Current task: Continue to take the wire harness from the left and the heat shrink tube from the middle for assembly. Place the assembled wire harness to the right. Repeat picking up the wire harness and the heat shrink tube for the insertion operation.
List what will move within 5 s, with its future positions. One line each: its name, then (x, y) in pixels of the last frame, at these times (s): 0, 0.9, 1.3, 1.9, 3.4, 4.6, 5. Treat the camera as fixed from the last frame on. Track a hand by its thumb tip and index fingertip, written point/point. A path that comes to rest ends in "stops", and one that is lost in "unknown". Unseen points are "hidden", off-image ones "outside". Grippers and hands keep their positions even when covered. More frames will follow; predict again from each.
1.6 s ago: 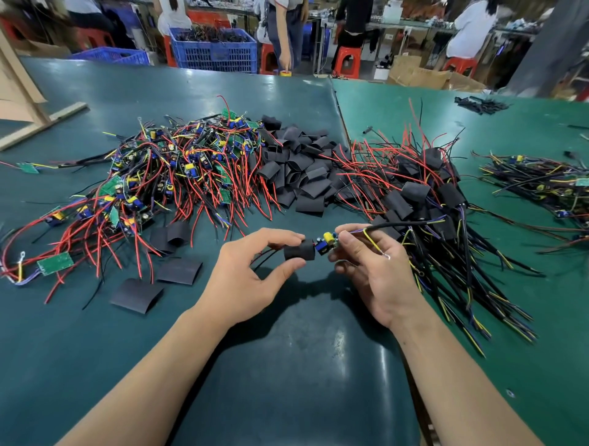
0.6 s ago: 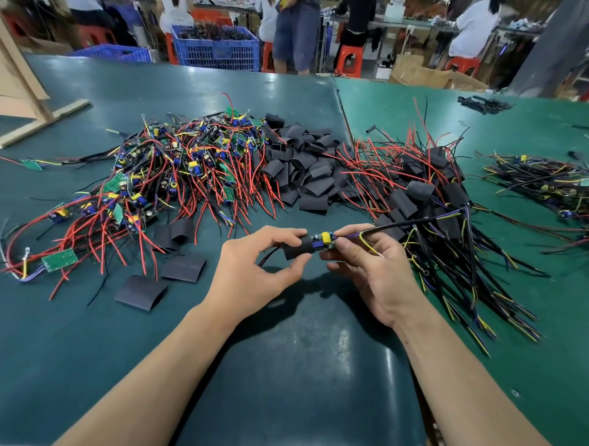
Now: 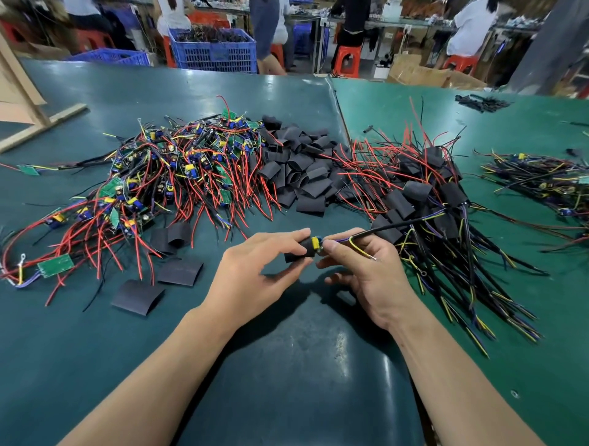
wire harness with small circuit board: (318, 244) (330, 245) (327, 239) (328, 242) (440, 230) stops
black heat shrink tube: (299, 249) (312, 246) (308, 241) (309, 243) (436, 219) stops
wire harness with small circuit board: hidden hidden hidden hidden hidden (228, 170) (344, 245)
left hand: (305, 259)/(301, 247) (300, 256)/(291, 235) (298, 253)/(290, 234) (299, 253)/(293, 232) (237, 233)/(218, 220) (234, 170)/(222, 162) (312, 247)/(334, 236)
right hand: (323, 244)/(326, 242) (325, 244)/(329, 242) (334, 236)/(322, 236) (340, 234)/(319, 240) (341, 235)/(319, 242) (338, 235)/(322, 238) (346, 232)/(335, 220)

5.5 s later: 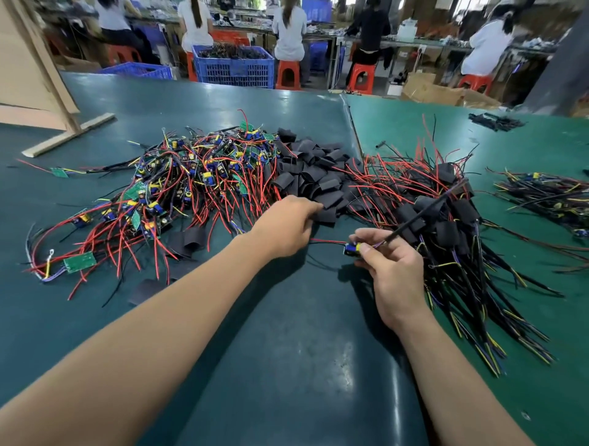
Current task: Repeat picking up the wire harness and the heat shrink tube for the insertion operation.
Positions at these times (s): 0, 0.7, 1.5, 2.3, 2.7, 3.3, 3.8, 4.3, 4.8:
wire harness with small circuit board: (352, 249) (355, 246) (367, 246) (403, 239) (384, 238) (336, 253) (335, 252) stops
black heat shrink tube: hidden (289, 256) (285, 248) (290, 251) (290, 252) (309, 255) (314, 256) (307, 254) (308, 256)
left hand: (305, 220)/(319, 206) (294, 264)/(295, 244) (285, 258)/(284, 229) (289, 260)/(285, 230) (292, 263)/(291, 236) (312, 266)/(311, 240) stops
right hand: (357, 247)/(357, 234) (362, 239)/(366, 232) (377, 227)/(375, 229) (423, 224)/(425, 222) (399, 223)/(400, 222) (339, 246)/(344, 240) (337, 245)/(346, 241) (328, 260)/(334, 248) (332, 254)/(335, 247)

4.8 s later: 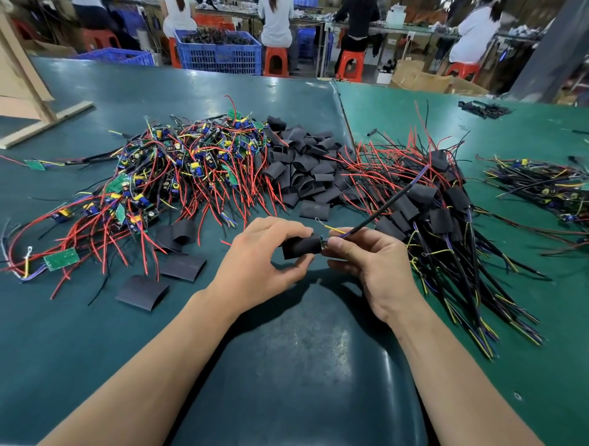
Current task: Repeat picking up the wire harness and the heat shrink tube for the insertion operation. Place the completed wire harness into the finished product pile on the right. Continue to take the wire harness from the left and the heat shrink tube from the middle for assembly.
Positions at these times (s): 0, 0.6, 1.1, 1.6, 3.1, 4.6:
wire harness with small circuit board: (325, 244) (321, 247) (333, 240) (335, 242) (459, 239) (459, 239)
black heat shrink tube: (302, 246) (297, 252) (311, 243) (314, 246) (460, 229) (460, 229)
left hand: (307, 256)/(308, 232) (309, 260)/(304, 245) (300, 261)/(292, 232) (304, 262)/(295, 234) (261, 228)/(260, 226) (229, 162)/(216, 178)
right hand: (326, 244)/(329, 237) (323, 247)/(327, 239) (334, 238)/(340, 233) (334, 242)/(340, 238) (342, 242)/(340, 257) (344, 237)/(343, 253)

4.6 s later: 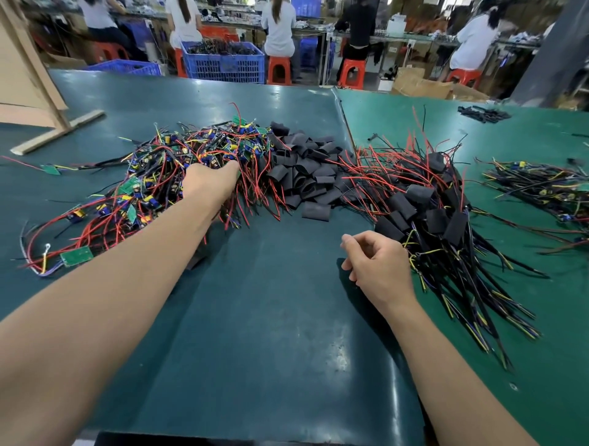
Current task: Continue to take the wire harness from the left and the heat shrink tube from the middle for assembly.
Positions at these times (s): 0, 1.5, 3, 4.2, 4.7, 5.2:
wire harness with small circuit board: hidden (385, 228) (396, 226) (347, 235) (331, 237) (331, 242)
black heat shrink tube: (316, 211) hidden (284, 228) (311, 241) (305, 246) (309, 246)
left hand: (234, 165)/(222, 180) (314, 232)/(313, 220) (288, 240)/(286, 210) (315, 251)/(314, 222) (310, 258)/(310, 222) (315, 255)/(313, 225)
right hand: (345, 235)/(343, 251) (400, 215)/(388, 224) (405, 213)/(394, 227) (355, 225)/(351, 225) (341, 233)/(338, 230) (329, 245)/(328, 236)

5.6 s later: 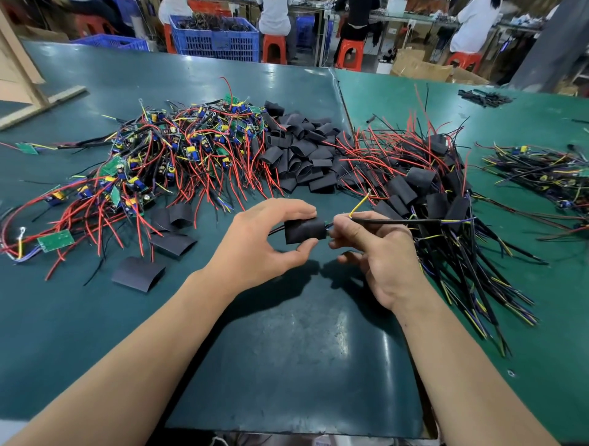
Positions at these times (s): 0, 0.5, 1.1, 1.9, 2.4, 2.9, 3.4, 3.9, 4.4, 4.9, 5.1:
black heat shrink tube: (305, 230) (304, 229) (312, 221) (314, 228) (311, 230) (314, 231) (316, 234) (314, 236) (316, 238) (315, 227) (313, 225)
left hand: (310, 240)/(309, 209) (309, 237)/(309, 209) (297, 237)/(287, 213) (299, 238)/(294, 223) (296, 233)/(297, 212) (305, 252)/(299, 211) (306, 255)/(299, 217) (307, 259)/(300, 227) (311, 264)/(303, 230) (302, 245)/(296, 209) (303, 239)/(295, 209)

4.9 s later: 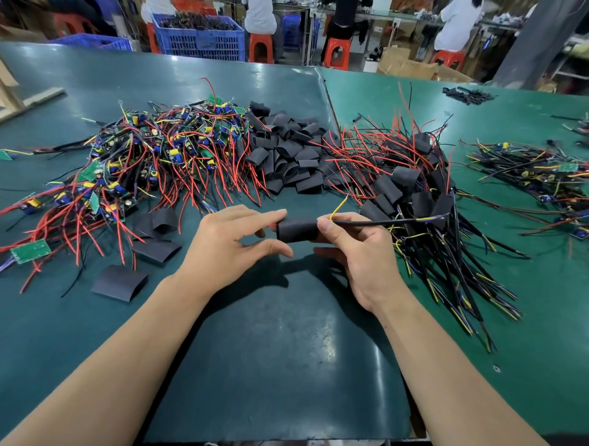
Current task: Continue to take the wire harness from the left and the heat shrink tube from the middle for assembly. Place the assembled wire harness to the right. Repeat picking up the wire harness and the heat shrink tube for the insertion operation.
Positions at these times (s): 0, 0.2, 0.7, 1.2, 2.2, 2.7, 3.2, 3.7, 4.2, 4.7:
wire harness with small circuit board: (319, 227) (318, 227) (411, 189) (411, 225) stops
black heat shrink tube: (297, 230) (296, 229) (401, 182) (403, 216) stops
wire harness with small circuit board: hidden hidden hidden hidden (190, 175) (319, 208) (311, 212) (323, 224) (316, 232) (332, 242)
wire harness with green circuit board: hidden hidden hidden hidden hidden (264, 201) (253, 225) (215, 223) (207, 216) (213, 207)
left hand: (288, 247)/(282, 210) (289, 241)/(280, 211) (273, 213)/(271, 191) (247, 204)/(241, 200) (200, 188)/(202, 193) (306, 249)/(298, 256) (251, 226)/(265, 219) (204, 226)/(234, 211) (231, 196)/(235, 202) (287, 194)/(285, 189)
right hand: (317, 223)/(318, 221) (316, 223)/(318, 222) (406, 195)/(407, 196) (371, 197)/(349, 217) (332, 215)/(326, 235) (314, 243)/(301, 221) (344, 207)/(331, 204) (374, 194)/(349, 202) (322, 223)/(321, 210) (337, 211)/(331, 213)

